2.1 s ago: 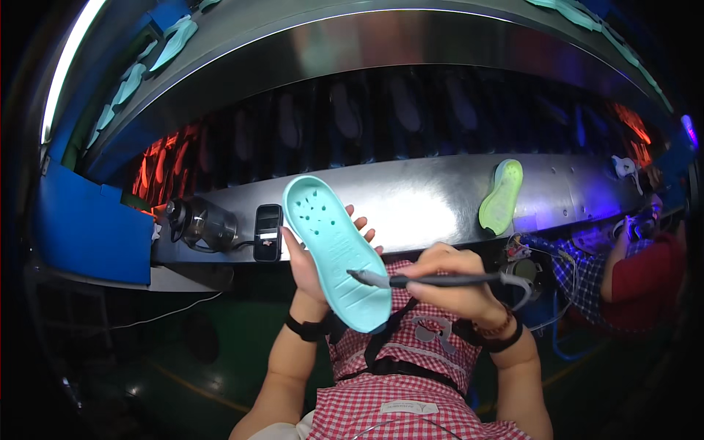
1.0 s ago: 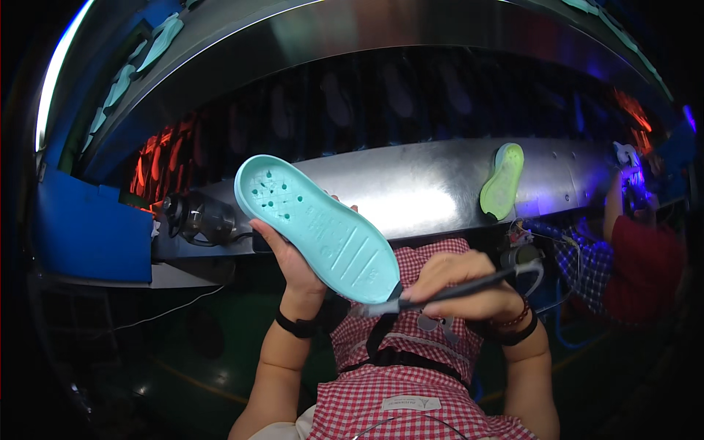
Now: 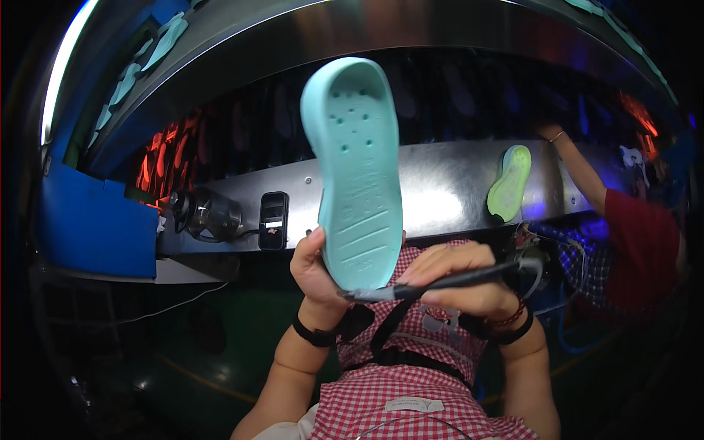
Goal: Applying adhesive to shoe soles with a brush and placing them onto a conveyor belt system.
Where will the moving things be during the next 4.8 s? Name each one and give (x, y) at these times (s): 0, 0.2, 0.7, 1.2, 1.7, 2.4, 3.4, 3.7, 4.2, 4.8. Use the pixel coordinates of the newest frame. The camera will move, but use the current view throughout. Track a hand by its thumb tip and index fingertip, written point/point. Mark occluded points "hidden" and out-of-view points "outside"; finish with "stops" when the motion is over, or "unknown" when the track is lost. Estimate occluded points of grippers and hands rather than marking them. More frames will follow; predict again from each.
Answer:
black-handled glue brush: (431, 286) (435, 283) (442, 295) (461, 282) (477, 259) (424, 284) (426, 277) (445, 217) (423, 254) (487, 207)
turquoise shoe sole: (357, 178) (373, 174) (416, 216) (412, 249) (392, 241) (404, 215) (402, 219) (386, 220) (368, 203) (204, 10)
left hand: (308, 220)/(361, 190) (322, 222)/(358, 189) (359, 211)/(394, 208) (373, 233)/(396, 242) (346, 233)/(373, 239) (351, 224)/(386, 218) (345, 230)/(378, 219) (349, 229)/(378, 220) (329, 214)/(355, 203) (189, 4)/(210, 14)
right hand: (422, 297)/(412, 280) (425, 291)/(416, 277) (439, 302)/(426, 295) (463, 292)/(446, 289) (472, 273)/(458, 267) (422, 287)/(414, 277) (433, 285)/(428, 275) (440, 221)/(438, 206) (416, 248)/(401, 238) (505, 206)/(497, 201)

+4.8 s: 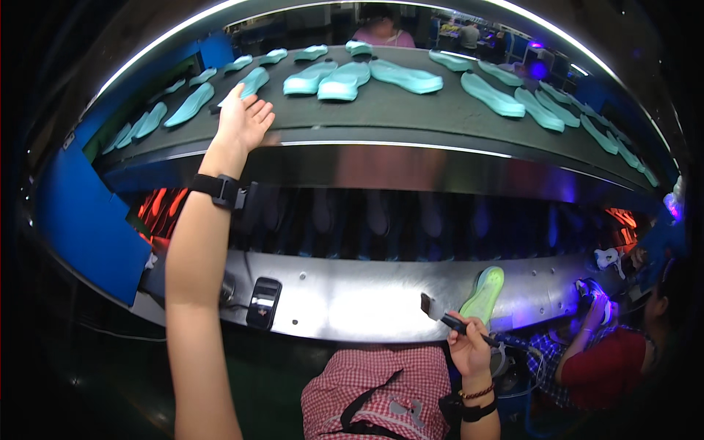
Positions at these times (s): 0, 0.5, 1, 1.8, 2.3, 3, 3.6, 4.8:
black-handled glue brush: (456, 323) (469, 330) (472, 342) (473, 319) (413, 321) (417, 336) (420, 356) (414, 385)
turquoise shoe sole: (249, 85) (234, 93) stops
turquoise shoe sole: (309, 78) (309, 78) (309, 78) (324, 224) (375, 347) (363, 339) (336, 313) (408, 316)
turquoise shoe sole: (344, 80) (346, 79) (429, 85) (457, 102) (457, 102) hidden hidden hidden
turquoise shoe sole: (406, 76) (406, 76) (470, 89) (493, 108) (493, 108) hidden hidden hidden
left hand: (242, 84)/(255, 97) (333, 94)/(315, 87) (412, 102)/(399, 95) (310, 269)/(347, 253) (335, 320)/(387, 323) (327, 314)/(372, 312) (289, 306)/(345, 287) (363, 321)/(390, 321)
right hand: (473, 324)/(466, 319) (478, 327)/(475, 325) (489, 337)/(480, 338) (472, 317)/(469, 309) (408, 323)/(405, 313) (403, 351)/(398, 340) (406, 376)/(401, 361) (408, 397)/(401, 386)

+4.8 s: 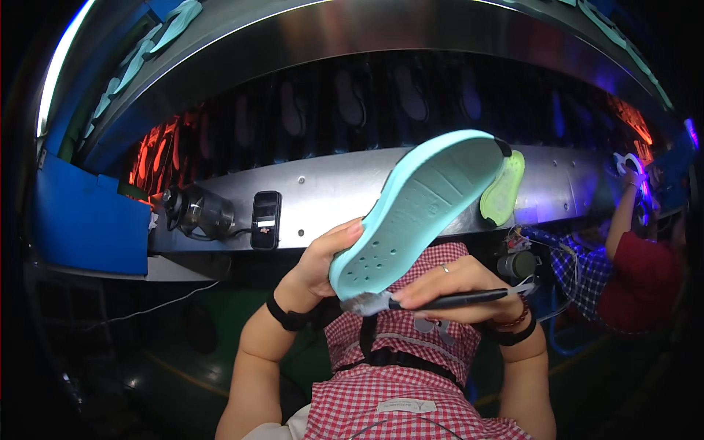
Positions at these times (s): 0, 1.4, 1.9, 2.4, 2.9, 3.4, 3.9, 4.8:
black-handled glue brush: (427, 301) (449, 309) (406, 305) (443, 279) (423, 256) (428, 272) (441, 303) (463, 265)
turquoise shoe sole: (416, 211) (325, 236) (333, 227) (323, 222) (324, 179) (349, 164) (401, 182) (392, 240)
left hand: (351, 220)/(389, 216) (271, 214)/(326, 195) (278, 217)/(340, 193) (250, 220)/(318, 177) (270, 214)/(333, 174) (290, 214)/(358, 181) (331, 195)/(376, 187) (356, 224)/(378, 237)
right hand: (422, 318)/(411, 304) (440, 319)/(433, 299) (399, 305)/(393, 292) (416, 302)/(407, 285) (430, 265)/(420, 248) (420, 294)/(410, 275) (429, 320)/(419, 305) (470, 271)/(448, 268)

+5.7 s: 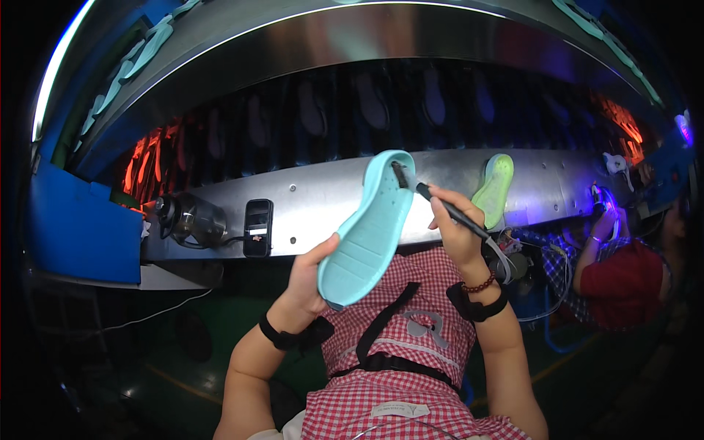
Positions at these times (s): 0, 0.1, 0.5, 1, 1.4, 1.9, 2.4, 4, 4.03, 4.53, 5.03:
black-handled glue brush: (438, 201) (426, 213) (473, 225) (467, 226) (478, 224) (433, 230) (390, 260) (419, 272) (415, 272) (423, 313) (435, 299)
turquoise shoe sole: (367, 229) (367, 225) (238, 71) (180, 30) stops
turquoise shoe sole: hidden hidden outside outside outside (361, 237) (366, 242) (313, 216) (317, 202) (399, 232) (387, 268)
left hand: (334, 236)/(361, 229) (338, 231)/(362, 224) (179, 108)/(243, 79) outside (224, 7)/(239, 6) (314, 235)/(373, 224) (321, 229)/(364, 216) (256, 236)/(314, 192) (269, 241)/(327, 198) (342, 240)/(376, 235) (336, 249)/(372, 254)
right hand: (431, 207)/(428, 195) (418, 209)/(417, 196) (488, 233)/(475, 218) (468, 234)/(465, 217) (475, 227)/(474, 214) (432, 234)/(427, 221) (380, 266)/(374, 251) (413, 284)/(407, 269) (412, 283)/(405, 267) (417, 327)/(404, 315) (440, 311)/(428, 304)

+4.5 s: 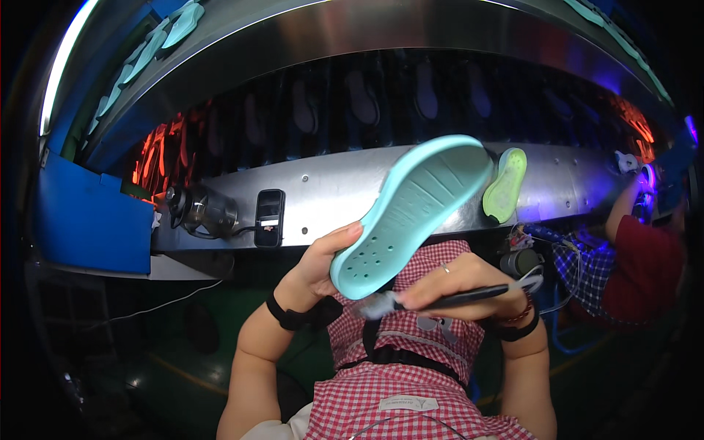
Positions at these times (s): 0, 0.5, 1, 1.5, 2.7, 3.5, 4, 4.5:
black-handled glue brush: (433, 300) (446, 286) (460, 321) (409, 299) (415, 275) (426, 301) (439, 295) (462, 274)
turquoise shoe sole: (409, 214) (396, 253) (356, 247) (348, 232) (351, 188) (369, 171) (415, 249) (396, 249)
left hand: (351, 224)/(385, 221) (343, 233)/(381, 240) (276, 212)/(328, 210) (295, 219)/(351, 197) (296, 225)/(361, 192) (316, 200)/(361, 185) (376, 231)/(399, 241) (359, 236)/(378, 244)
right hand: (427, 316)/(414, 303) (451, 299)/(439, 291) (451, 329)/(446, 316) (404, 297)/(399, 286) (415, 280)/(408, 265) (420, 313)/(413, 299) (443, 306)/(431, 302) (466, 288)/(448, 284)

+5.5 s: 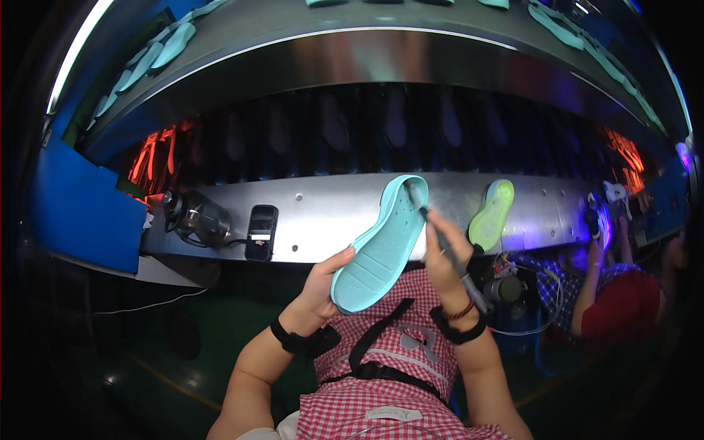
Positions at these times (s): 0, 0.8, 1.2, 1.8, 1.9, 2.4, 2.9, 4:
black-handled glue brush: (438, 233) (466, 251) (467, 263) (496, 247) (490, 245) (418, 228) (425, 295) (423, 311)
turquoise shoe sole: (380, 242) (230, 12) stops
turquoise shoe sole: hidden outside outside (360, 54) (337, 142) (386, 262) (364, 255) (325, 226)
left hand: (347, 248)/(371, 241) (331, 0)/outside (345, 5)/(331, 3) (313, 104)/(350, 94) (286, 164)/(356, 160) (343, 243)/(390, 238) (319, 238)/(370, 232) (257, 232)/(331, 193)
right hand: (424, 234)/(427, 220) (471, 253)/(467, 243) (471, 266)/(469, 253) (495, 249)/(494, 238) (492, 246)/(491, 236) (412, 232)/(410, 222) (412, 303)/(404, 288) (419, 317)/(412, 303)

